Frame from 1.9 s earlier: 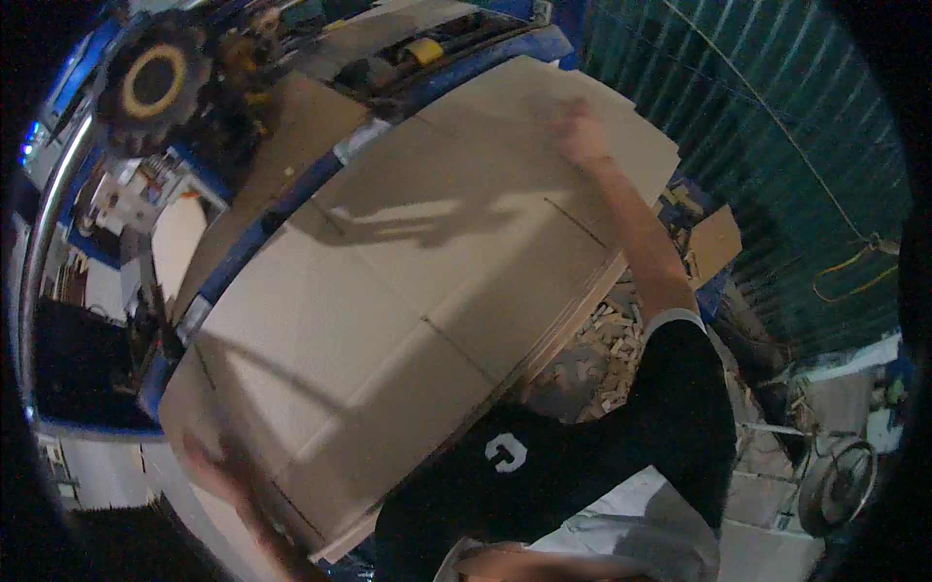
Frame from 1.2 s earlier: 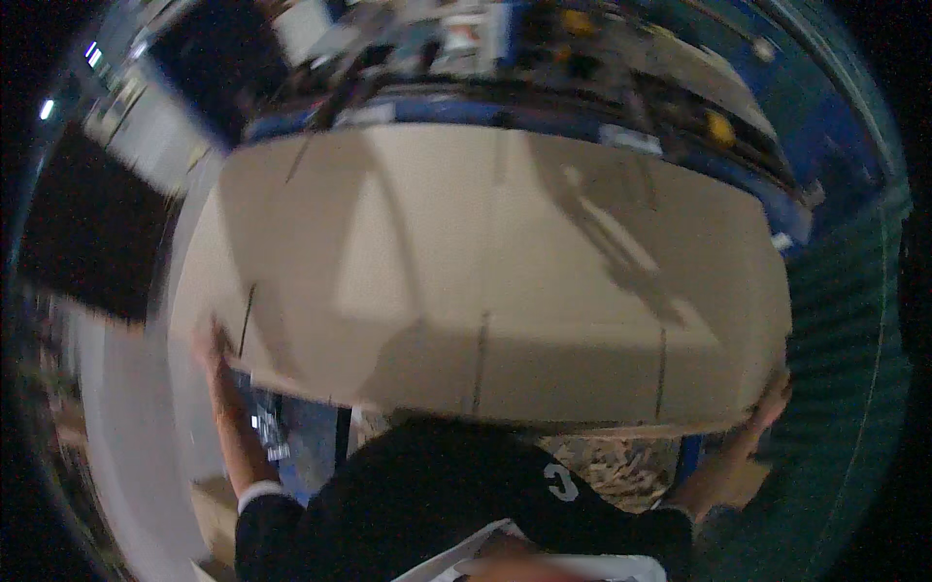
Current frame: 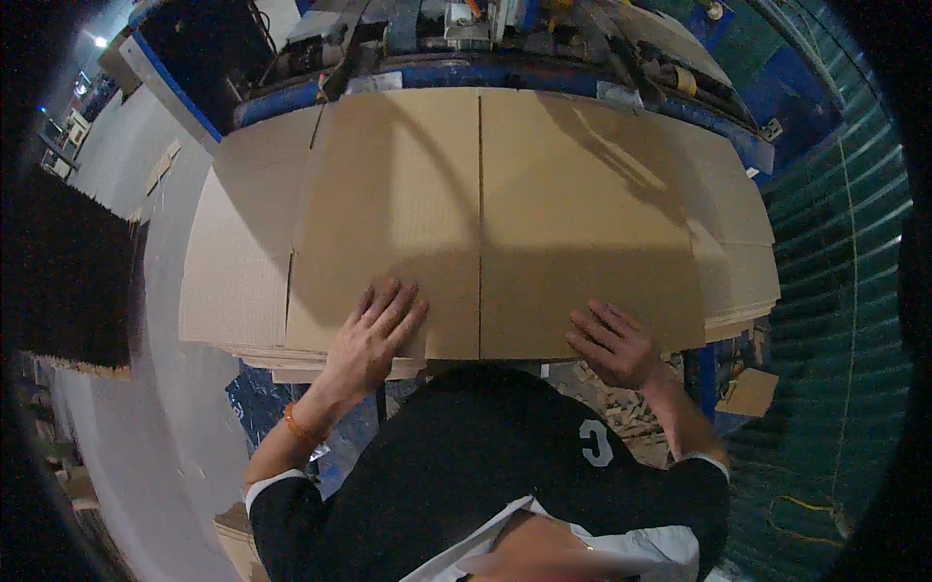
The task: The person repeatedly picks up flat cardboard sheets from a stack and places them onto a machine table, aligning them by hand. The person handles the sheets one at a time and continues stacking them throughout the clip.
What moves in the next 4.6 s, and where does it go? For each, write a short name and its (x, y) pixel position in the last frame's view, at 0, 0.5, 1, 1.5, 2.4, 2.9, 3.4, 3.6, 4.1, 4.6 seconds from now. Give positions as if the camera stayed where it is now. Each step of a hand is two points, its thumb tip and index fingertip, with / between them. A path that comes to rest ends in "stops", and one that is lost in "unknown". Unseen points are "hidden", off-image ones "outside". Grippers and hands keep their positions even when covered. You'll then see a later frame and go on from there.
flat cardboard sheet: (484, 226) (500, 158) (487, 63) hidden hidden hidden hidden hidden hidden hidden
flat cardboard sheet: (248, 255) (248, 255) (248, 255) (463, 213) (508, 218) (506, 137) (522, 61) (522, 61) hidden hidden
flat cardboard sheet: hidden hidden hidden hidden (253, 229) (253, 229) (253, 229) (516, 211) (523, 205) (477, 240)
left hand: (390, 335)/(417, 298) (407, 261)/(432, 215) (362, 172)/(326, 128) (218, 297)/(184, 318) (377, 330)/(396, 288) (373, 213)/(389, 167) (314, 159)/(295, 124) (206, 273)/(183, 277) (155, 323)/(153, 314) (261, 337)/(241, 309)
right hand: (586, 351)/(574, 334) (573, 273)/(570, 218) (618, 196)/(625, 164) (722, 287)/(744, 294) (633, 347)/(626, 332) (602, 248)/(597, 205) (623, 191)/(632, 162) (717, 273)/(747, 272) (766, 284)/(775, 283) (649, 356)/(649, 341)

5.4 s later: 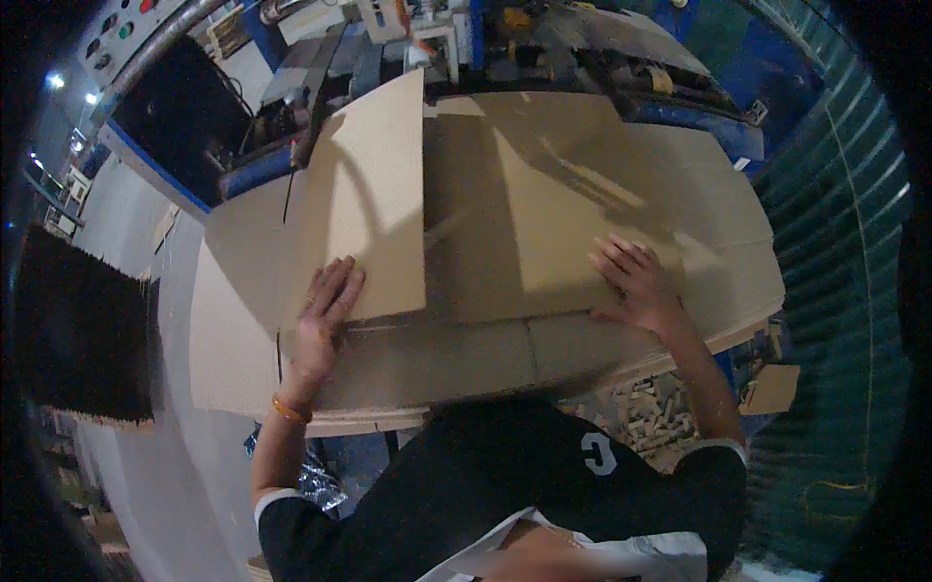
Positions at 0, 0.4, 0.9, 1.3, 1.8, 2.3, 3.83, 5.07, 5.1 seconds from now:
flat cardboard sheet: (466, 215) (470, 132) hidden hidden hidden hidden hidden hidden hidden
flat cardboard sheet: (473, 356) (473, 356) (513, 257) (511, 260) (487, 283) (462, 213) hidden hidden hidden
flat cardboard sheet: hidden hidden hidden hidden (244, 304) (244, 304) (360, 308) (464, 247) (465, 240)
left hand: (344, 321)/(364, 274) (357, 192)/(353, 154) (208, 369)/(207, 385) (186, 384)/(184, 373) (340, 391)/(342, 362) (356, 309)/(365, 266) (218, 361)/(179, 380) (367, 370)/(383, 333) (366, 362)/(382, 325)
right hand: (596, 309)/(593, 259) (563, 190)/(565, 163) (721, 301)/(748, 298) (777, 273)/(789, 267) (624, 382)/(615, 368) (571, 315)/(561, 275) (735, 282)/(754, 280) (600, 348)/(588, 321) (599, 336)/(588, 304)

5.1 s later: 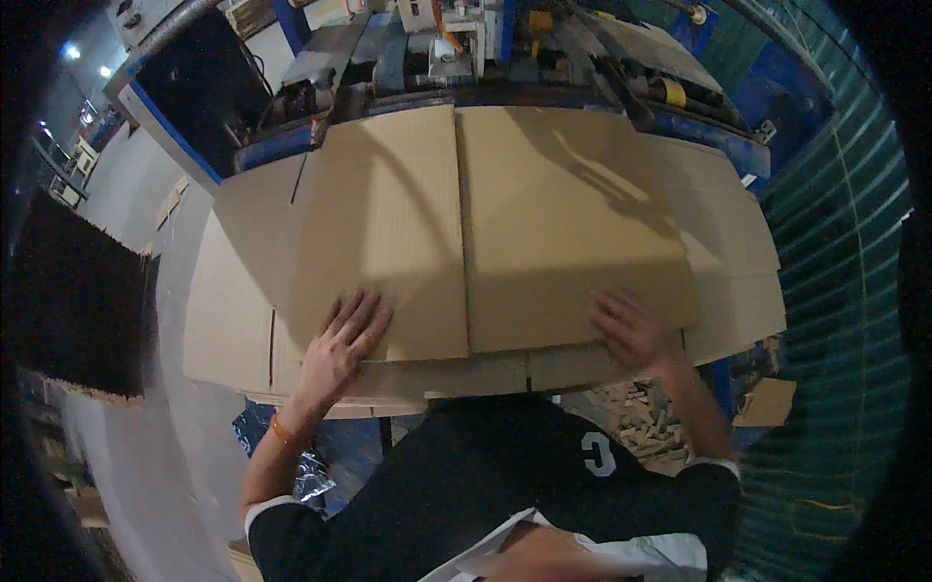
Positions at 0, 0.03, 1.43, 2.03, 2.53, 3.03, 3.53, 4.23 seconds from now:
flat cardboard sheet: (240, 276) (240, 276) (509, 257) (483, 266) (482, 228) (477, 149) (458, 76) hidden
flat cardboard sheet: hidden hidden hidden (248, 272) (248, 272) (248, 272) (248, 272) (467, 248)
left hand: (373, 350)/(393, 314) (372, 342)/(392, 305) (142, 362)/(130, 358) (313, 369)/(314, 336) (384, 339)/(398, 302) (381, 215)/(399, 172) (272, 259)/(234, 256) (124, 339)/(108, 334)
right hand: (604, 344)/(595, 316) (604, 332)/(595, 299) (758, 289)/(767, 286) (633, 385)/(630, 373) (609, 343)/(602, 310) (590, 227)/(588, 189) (694, 252)/(715, 229) (750, 294)/(771, 299)

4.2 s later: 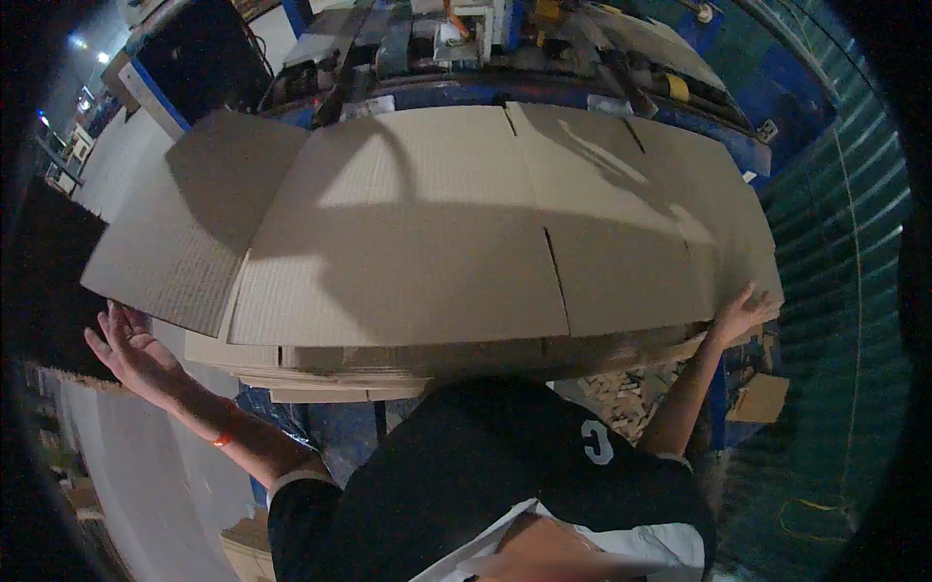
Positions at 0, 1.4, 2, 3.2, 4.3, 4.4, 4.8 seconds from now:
flat cardboard sheet: (473, 226) (481, 150) (486, 126) hidden hidden hidden hidden
flat cardboard sheet: hidden (488, 282) (488, 282) (511, 234) (481, 221) (485, 204) (481, 114)
left hand: (118, 319)/(101, 315) (377, 220)/(399, 180) (373, 177)/(377, 138) (118, 280)/(93, 248) (373, 334)/(393, 295) (376, 315)/(398, 275) (376, 156)/(387, 122)
right hand: (747, 288)/(768, 294) (593, 242)/(593, 196) (568, 179)/(574, 159) (745, 284)/(760, 282) (584, 340)/(575, 310) (588, 315)/(583, 274) (570, 180)/(574, 146)

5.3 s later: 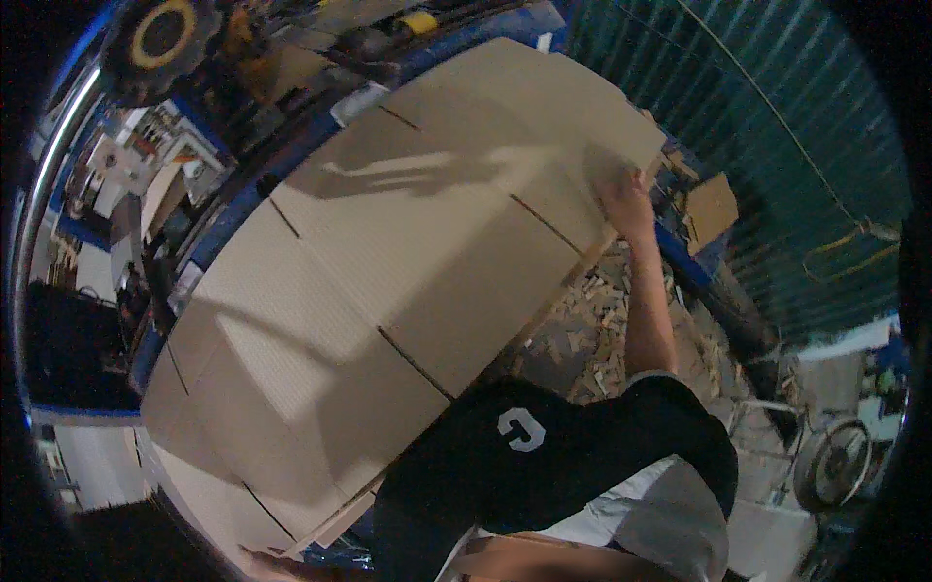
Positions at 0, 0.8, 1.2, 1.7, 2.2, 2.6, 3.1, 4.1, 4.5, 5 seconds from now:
flat cardboard sheet: (364, 284) (328, 328) (308, 318) (344, 317) (295, 268) (237, 185) hidden hidden hidden hidden
flat cardboard sheet: hidden hidden (425, 369) (425, 369) (425, 369) (425, 369) (380, 292) (340, 339) (325, 306) (266, 224)
left hand: (225, 496)/(200, 511) (171, 572)/(155, 578) (186, 550)/(183, 536) (323, 480)/(307, 448) (274, 417)/(255, 381) (214, 332)/(176, 308) (226, 522)/(221, 535) (304, 514)/(271, 501) (328, 450)/(311, 417) (240, 340)/(218, 303)
right hand: (594, 179)/(620, 155) (618, 113)/(626, 97) (634, 58)/(632, 48) (515, 342)/(488, 336) (447, 274)/(409, 241) (383, 191)/(374, 154) (595, 175)/(615, 155) (565, 302)/(551, 303) (493, 308)/(470, 305) (378, 214)/(362, 182)

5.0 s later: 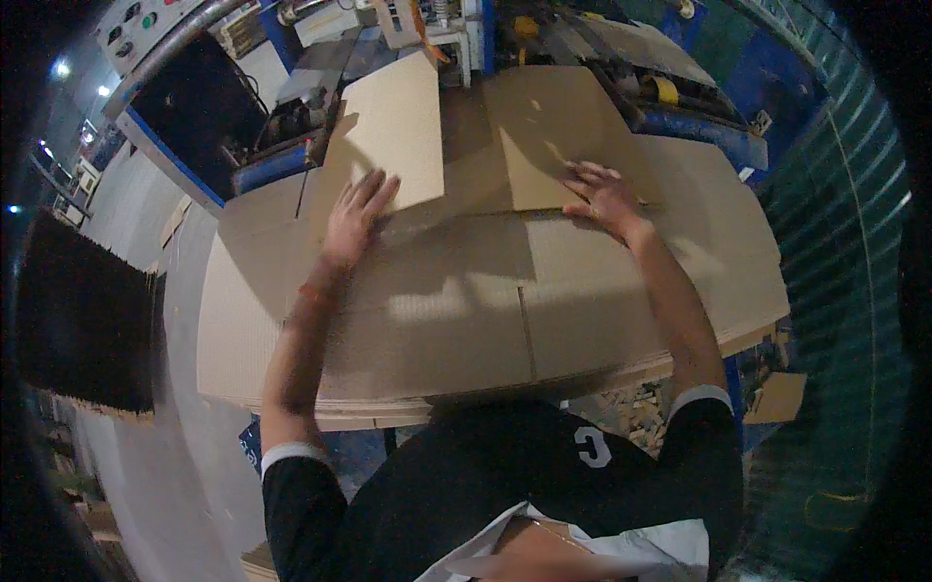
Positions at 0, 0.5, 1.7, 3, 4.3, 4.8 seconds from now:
flat cardboard sheet: (466, 153) (447, 66) hidden hidden hidden hidden
flat cardboard sheet: (473, 298) (471, 270) (474, 280) (470, 136) hidden hidden
flat cardboard sheet: hidden hidden (244, 306) (244, 306) (470, 281) (485, 271)
left hand: (382, 219)/(392, 177) (225, 349)/(207, 359) (349, 390)/(367, 361) (377, 194)/(385, 161) (206, 362)/(206, 354) (373, 381)/(396, 353)
right hand: (565, 215)/(566, 182) (731, 301)/(752, 285) (587, 391)/(575, 380) (584, 191)/(583, 165) (812, 289)/(821, 276) (611, 388)/(594, 375)

